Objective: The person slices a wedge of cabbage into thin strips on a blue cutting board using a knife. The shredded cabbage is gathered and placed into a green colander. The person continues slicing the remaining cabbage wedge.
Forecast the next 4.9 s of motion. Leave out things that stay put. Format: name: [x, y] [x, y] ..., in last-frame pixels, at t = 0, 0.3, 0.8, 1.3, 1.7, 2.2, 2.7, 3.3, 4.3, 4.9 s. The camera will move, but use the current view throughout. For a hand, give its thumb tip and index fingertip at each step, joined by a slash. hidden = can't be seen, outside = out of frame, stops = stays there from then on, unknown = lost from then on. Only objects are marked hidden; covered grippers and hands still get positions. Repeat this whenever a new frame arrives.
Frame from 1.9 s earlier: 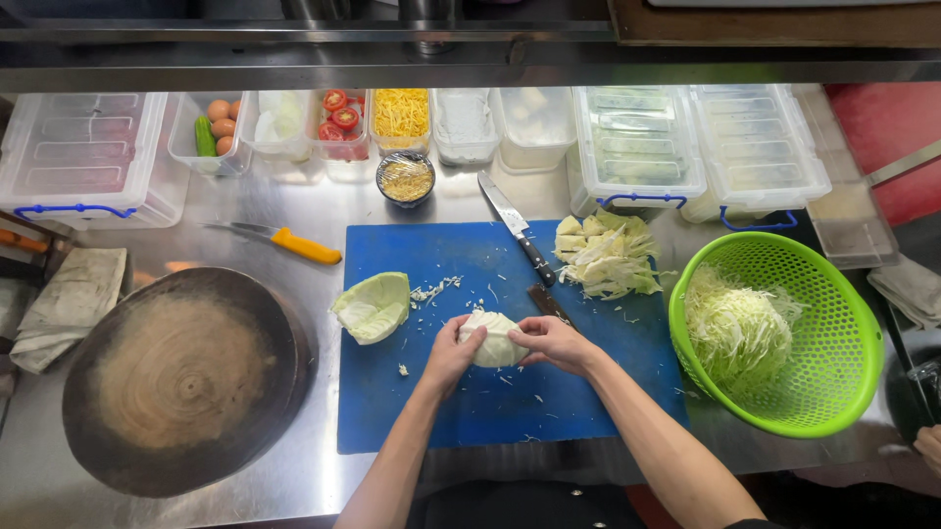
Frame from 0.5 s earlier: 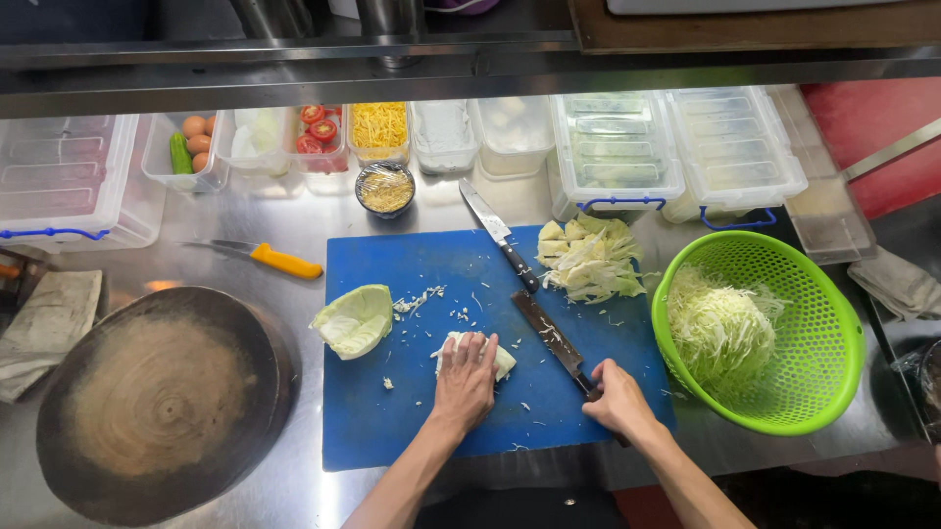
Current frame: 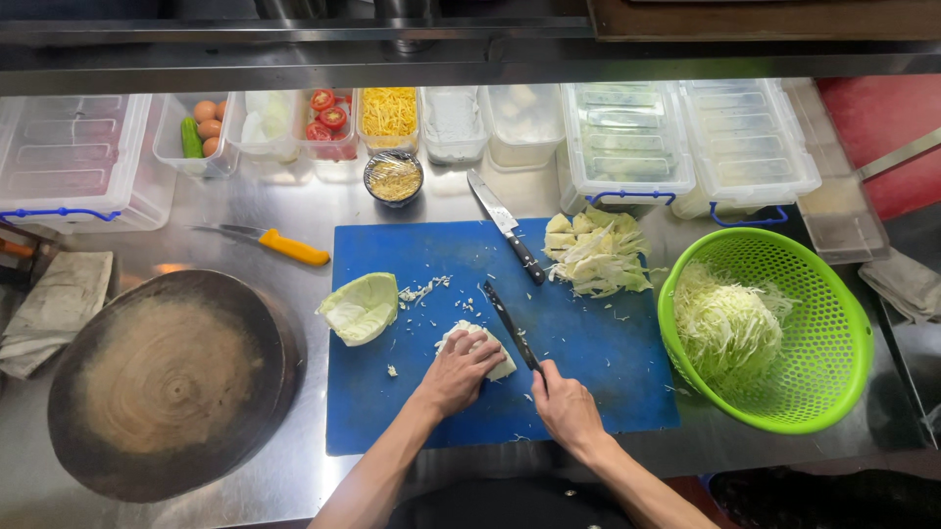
dark rectangular-bladed knife: [518, 338] [508, 340] [504, 345] [505, 343] [515, 358] [515, 359] [516, 361] [506, 347] [501, 341] [503, 337]
left hand: [481, 376]/[503, 360] [476, 368]/[500, 356] [495, 363]/[503, 356] stops
right hand: [537, 380]/[541, 384] [528, 379]/[535, 386] [528, 383]/[537, 390] [531, 388]/[538, 395] [536, 398]/[545, 405] [538, 401]/[546, 410] [536, 401]/[545, 408] [528, 386]/[535, 394] [524, 384]/[532, 390] [522, 376]/[531, 384]

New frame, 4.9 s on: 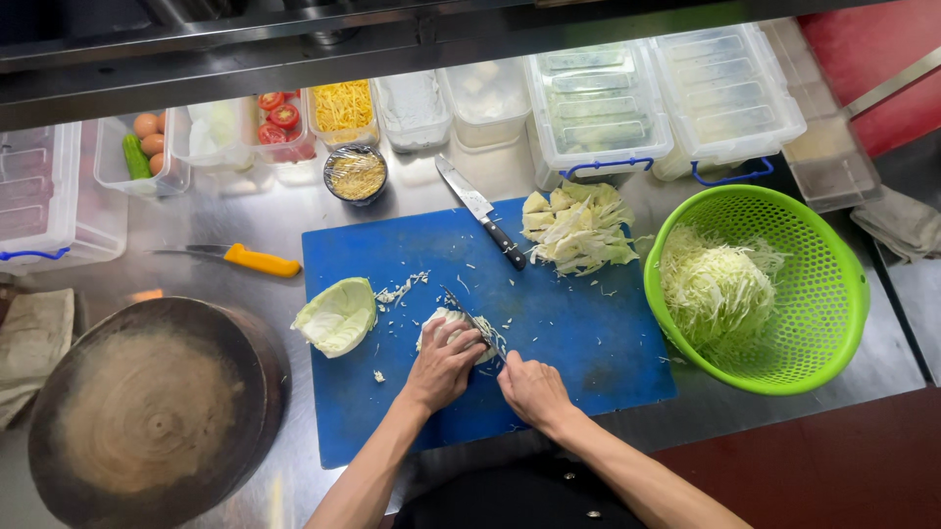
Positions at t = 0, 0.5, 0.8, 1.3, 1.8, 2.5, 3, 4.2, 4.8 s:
dark rectangular-bladed knife: [482, 334] [482, 336] [496, 354] [496, 355] [497, 357] [482, 340] [485, 348] [484, 346] [479, 343]
right hand: [506, 370]/[517, 377] [508, 374]/[517, 380] [521, 394]/[531, 403] [520, 394]/[530, 402] [522, 397]/[532, 404] [505, 374]/[512, 383] [511, 385]/[519, 394] [504, 382]/[515, 391] [500, 382]/[510, 388]

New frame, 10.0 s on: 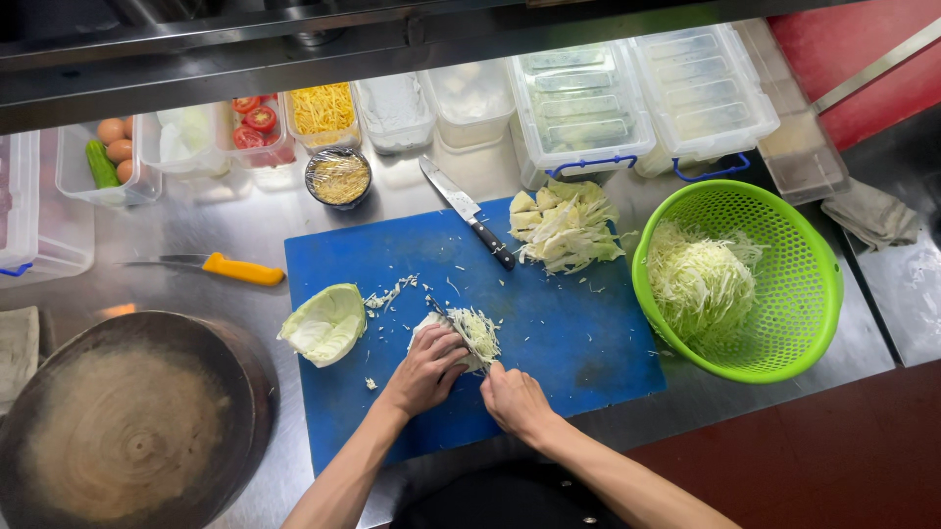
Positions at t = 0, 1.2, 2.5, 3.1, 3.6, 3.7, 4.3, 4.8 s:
dark rectangular-bladed knife: [466, 341] [478, 360] [478, 361] [475, 360] [460, 341] [466, 348] [460, 343] [470, 356]
left hand: [468, 367]/[470, 355] [449, 371]/[462, 358] stops
right hand: [489, 382]/[498, 387] [502, 399]/[511, 409] [504, 402]/[516, 412] [499, 399]/[509, 406] [482, 378]/[492, 382] [487, 385]/[497, 394] [482, 379]/[492, 385] [496, 394]/[503, 403]

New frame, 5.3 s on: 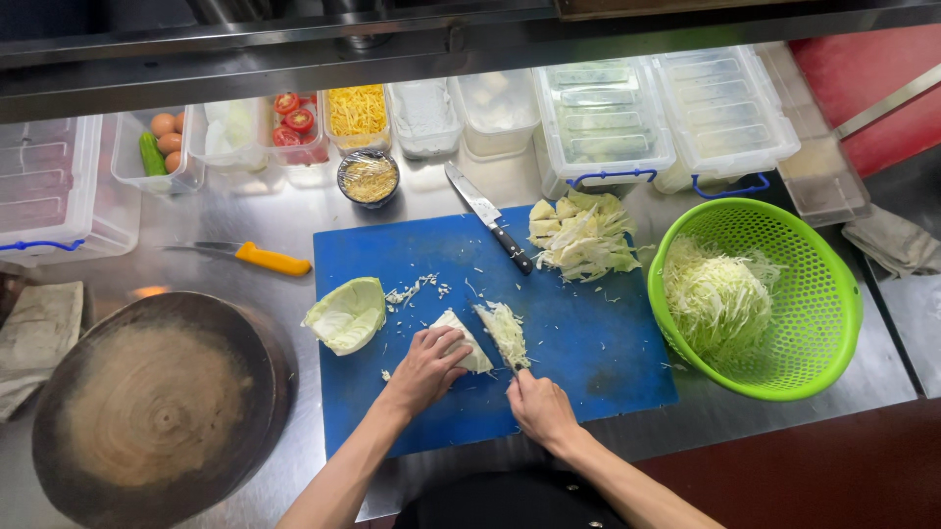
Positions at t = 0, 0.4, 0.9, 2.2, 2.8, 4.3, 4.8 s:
dark rectangular-bladed knife: [504, 348] [483, 356] [472, 344] [494, 347] [491, 369] [475, 349] [502, 345]
left hand: [464, 371]/[472, 352] [445, 370]/[467, 354] [445, 368]/[470, 353] [454, 367]/[469, 352] [454, 364]/[467, 355] [456, 367]/[468, 356] [457, 372]/[465, 354]
right hand: [515, 385]/[527, 400] [506, 393]/[516, 403] [492, 378]/[500, 384] [506, 385]/[515, 401] [516, 411]/[527, 422] [494, 382]/[501, 391] [516, 383]/[522, 408]

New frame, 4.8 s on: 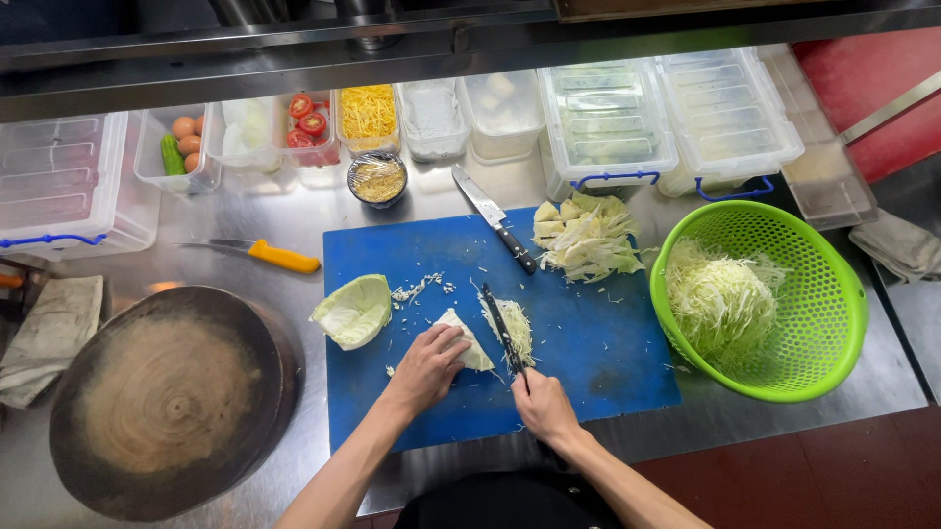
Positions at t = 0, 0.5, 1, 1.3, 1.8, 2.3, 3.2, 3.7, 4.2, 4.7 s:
dark rectangular-bladed knife: [506, 339] [510, 321] [481, 350] [494, 362] [484, 351] [482, 350] [488, 358] [488, 342] [491, 361] [473, 340]
right hand: [519, 377]/[524, 402] [520, 366]/[525, 391] [501, 386]/[511, 396] [518, 404]/[530, 416] [508, 392]/[519, 401] [505, 386]/[514, 398] [511, 398]/[522, 409] [507, 382]/[518, 398] [515, 403]/[525, 415] [492, 373]/[500, 383]

